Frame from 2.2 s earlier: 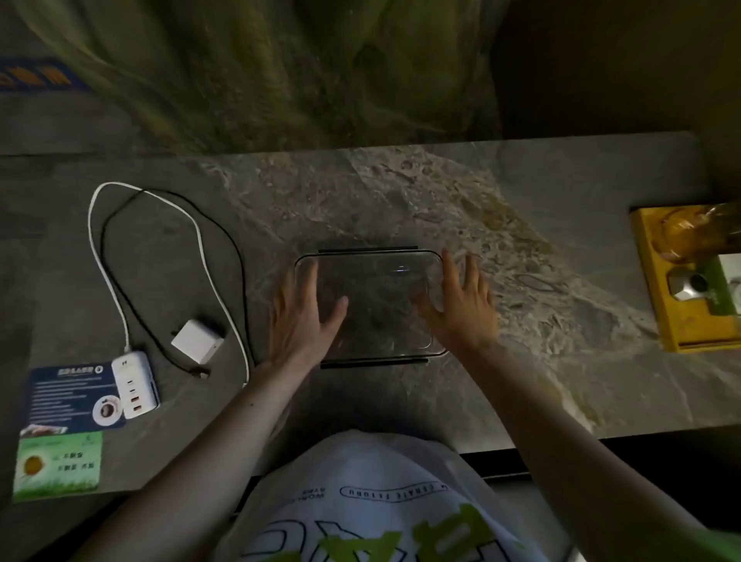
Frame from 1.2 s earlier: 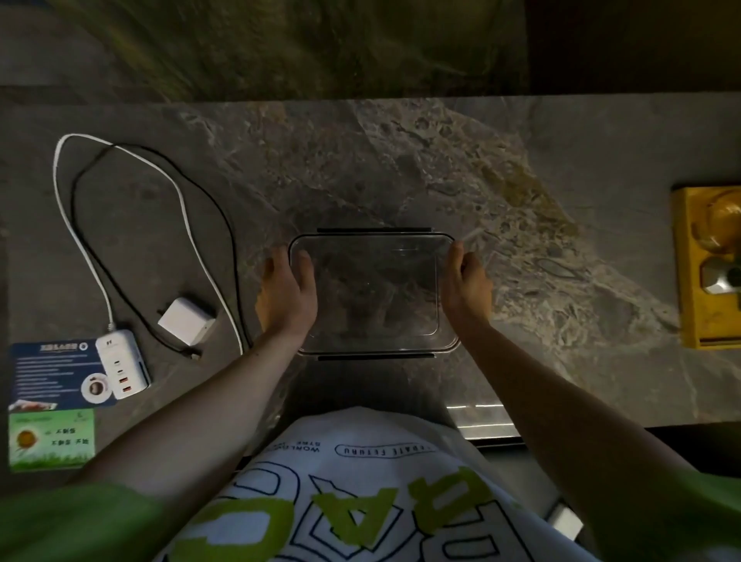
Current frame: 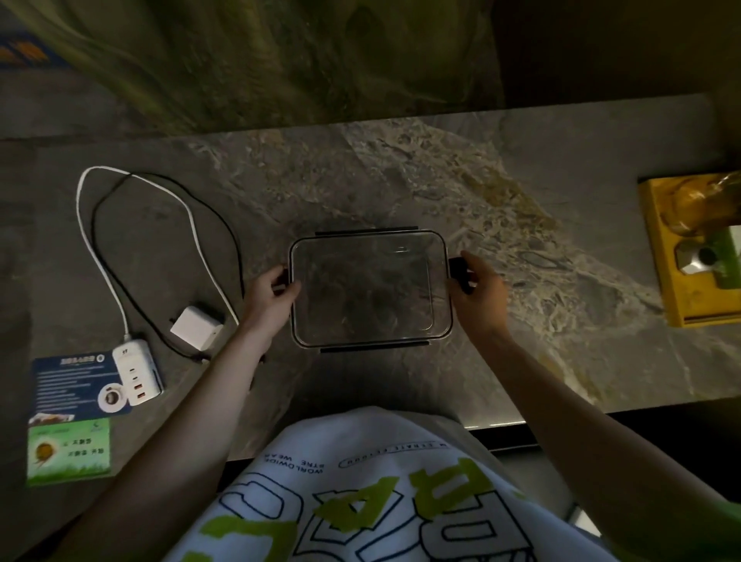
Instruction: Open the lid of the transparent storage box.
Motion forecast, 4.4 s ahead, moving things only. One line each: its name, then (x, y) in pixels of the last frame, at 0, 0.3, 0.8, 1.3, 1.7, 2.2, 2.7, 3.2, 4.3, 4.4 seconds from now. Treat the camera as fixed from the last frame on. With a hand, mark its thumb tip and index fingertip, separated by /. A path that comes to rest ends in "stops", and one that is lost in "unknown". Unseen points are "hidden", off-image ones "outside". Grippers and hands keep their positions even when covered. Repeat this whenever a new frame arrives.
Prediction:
left hand: (297, 282)/(296, 271) (296, 295)/(289, 266) (303, 295)/(286, 261) (301, 294)/(285, 264) (301, 295)/(282, 271) (319, 299)/(311, 257) (348, 306)/(321, 255) (349, 307)/(323, 256) (363, 268)/(352, 233) (365, 269)/(352, 235)
right hand: (452, 278)/(459, 257) (455, 289)/(454, 260) (401, 316)/(410, 265) (394, 314)/(405, 264) (394, 315)/(405, 264) (394, 315)/(405, 265) (392, 317)/(403, 263) (398, 312)/(421, 255) (384, 264)/(388, 228) (385, 265)/(390, 231)

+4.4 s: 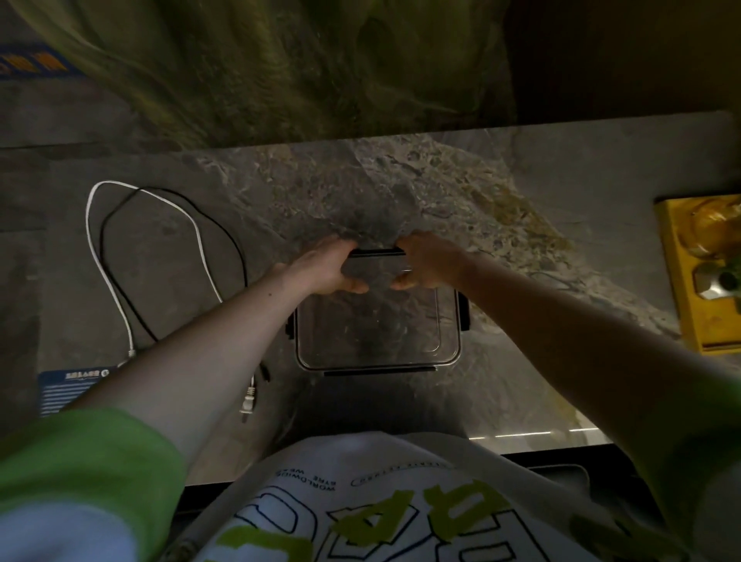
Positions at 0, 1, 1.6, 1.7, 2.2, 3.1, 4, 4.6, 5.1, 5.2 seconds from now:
left hand: (371, 290)/(358, 253) (363, 284)/(355, 231) (366, 344)/(355, 292) (365, 375)/(362, 314) (332, 359)/(365, 321) (340, 388)/(366, 326) (366, 385)/(369, 327) (350, 364)/(315, 293) (354, 344)/(301, 296) (352, 342)/(301, 293)
right hand: (391, 286)/(397, 250) (397, 281)/(402, 233) (393, 347)/(395, 296) (392, 367)/(395, 311) (425, 364)/(402, 320) (421, 387)/(400, 321) (407, 375)/(400, 323) (408, 372)/(412, 306) (421, 342)/(450, 286) (422, 339)/(450, 285)

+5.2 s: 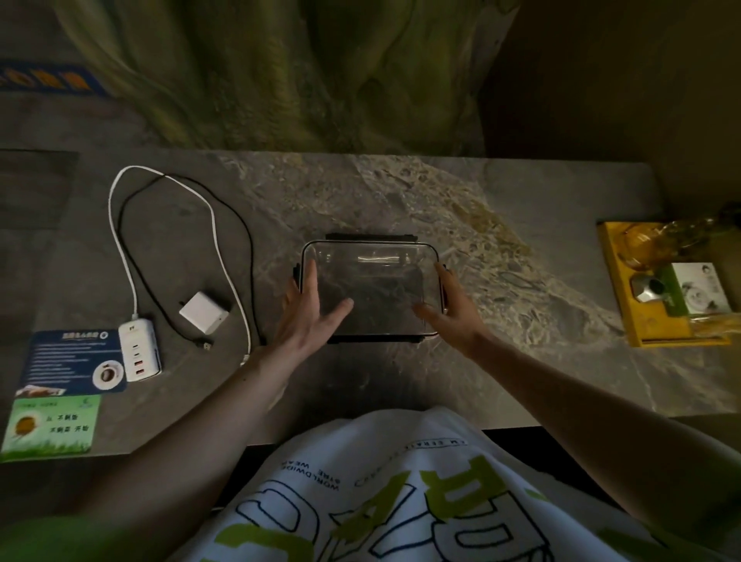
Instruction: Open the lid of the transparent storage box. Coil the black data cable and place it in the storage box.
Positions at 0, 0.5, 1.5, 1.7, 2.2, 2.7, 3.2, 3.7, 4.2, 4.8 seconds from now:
transparent lid with black latches: (370, 289) (366, 278) (493, 242) (541, 251) (551, 288) (541, 299) (529, 310) (528, 302) stops
left hand: (353, 300)/(310, 260) (321, 284)/(280, 249) (422, 252)/(406, 221) (475, 244)/(479, 231) (488, 291)/(475, 263) (510, 311)/(488, 283) (499, 331)/(481, 303) (516, 333)/(493, 292) (472, 321)/(446, 282) (253, 334)/(226, 291)
right hand: (412, 303)/(436, 263) (439, 278)/(446, 253) (607, 270)/(595, 251) (651, 278)/(625, 267) (635, 304)/(634, 297) (610, 325)/(606, 309) (600, 335)/(591, 316) (586, 328)/(588, 303) (519, 312)/(528, 276) (304, 316)/(310, 258)

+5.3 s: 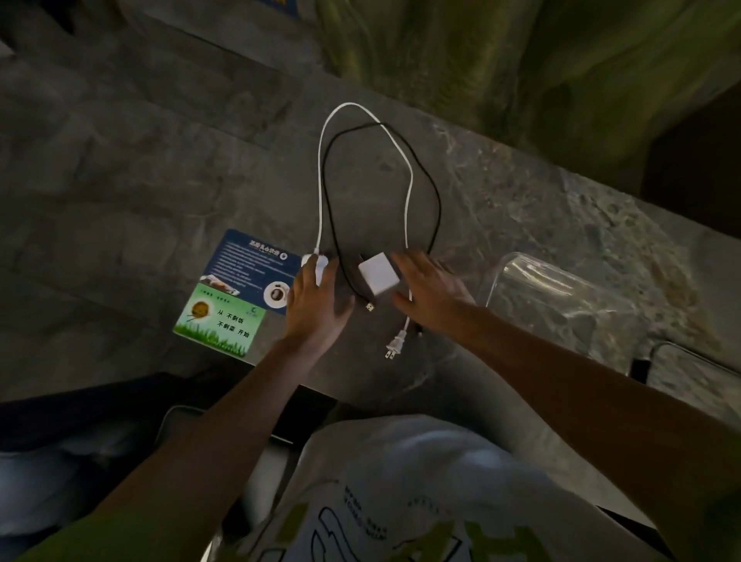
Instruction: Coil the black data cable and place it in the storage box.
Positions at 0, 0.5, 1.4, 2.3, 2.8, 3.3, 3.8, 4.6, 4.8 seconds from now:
black data cable: (387, 125) (387, 125) (386, 124) (405, 161) (409, 213) (440, 239) (423, 291) (503, 189) (495, 211)
left hand: (349, 296)/(332, 259) (320, 296)/(310, 261) (340, 267)/(340, 252) (457, 290)/(454, 313) (555, 320)/(562, 324) (572, 241)/(633, 190) (419, 154)/(435, 99) (527, 309)/(614, 306) (613, 281)/(672, 273)
right hand: (392, 295)/(392, 254) (340, 278)/(350, 265) (377, 253)/(374, 261) (476, 273)/(473, 226) (496, 264)/(494, 217) (475, 272)/(463, 261) (467, 322)/(466, 333) (595, 150)/(593, 170) (562, 166)/(562, 194)

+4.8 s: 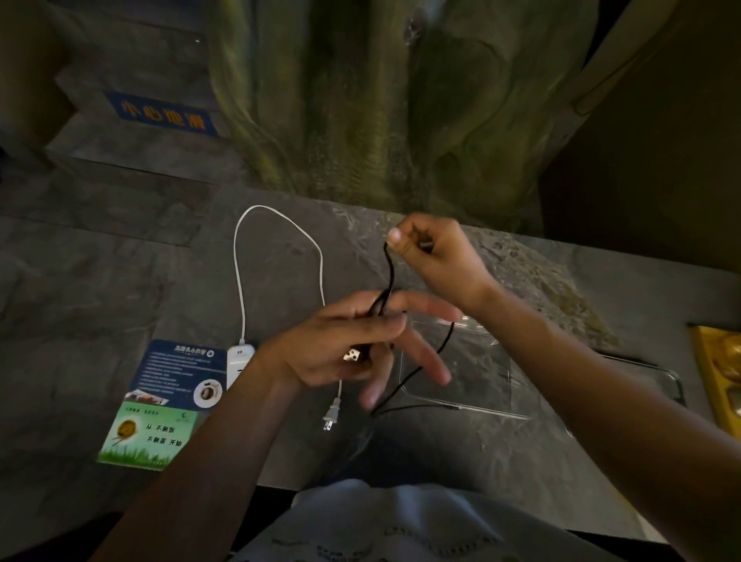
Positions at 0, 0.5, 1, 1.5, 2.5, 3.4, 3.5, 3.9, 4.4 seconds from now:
black data cable: (389, 272) (363, 305) (356, 306) (377, 317) (327, 244) (423, 310) (423, 292) (389, 250) (380, 249)
left hand: (409, 327)/(454, 310) (364, 256)/(355, 208) (364, 284)/(369, 258) (391, 357)/(434, 345) (353, 234)/(329, 191) (453, 340)/(490, 342) (461, 325)/(503, 312) (429, 231)/(434, 181) (417, 249)/(409, 204)
right hand: (383, 242)/(393, 261) (377, 319)/(381, 339) (407, 294)/(408, 299) (391, 262)/(395, 260) (397, 308)/(401, 322) (434, 250)/(445, 256) (433, 251)/(441, 262) (428, 289)/(435, 309) (431, 311)/(432, 320)

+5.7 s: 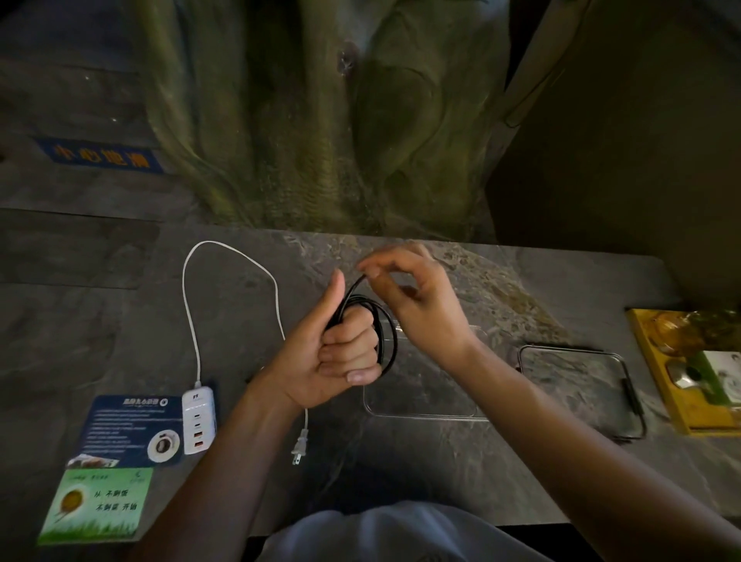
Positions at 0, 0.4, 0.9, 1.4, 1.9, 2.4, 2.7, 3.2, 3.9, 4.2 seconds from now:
black data cable: (365, 327) (351, 328) (364, 329) (364, 332) (374, 328) (378, 326) (381, 332) (382, 336) (382, 356) (376, 361)
left hand: (359, 272)/(339, 337) (351, 274)/(326, 336) (344, 277)/(343, 335) (347, 287)/(345, 332) (348, 283)/(360, 328) (365, 291)/(371, 317) (372, 299)/(382, 321) (370, 303)/(377, 318) (378, 326)/(382, 329) (373, 326)/(380, 335)
right hand: (371, 272)/(360, 266) (368, 329)/(349, 293) (377, 320)/(367, 296) (377, 319)/(364, 306) (390, 331)/(377, 299) (403, 300)/(395, 294) (417, 290)/(403, 293) (414, 305)/(405, 289) (392, 349)/(386, 324) (395, 343)/(384, 337)

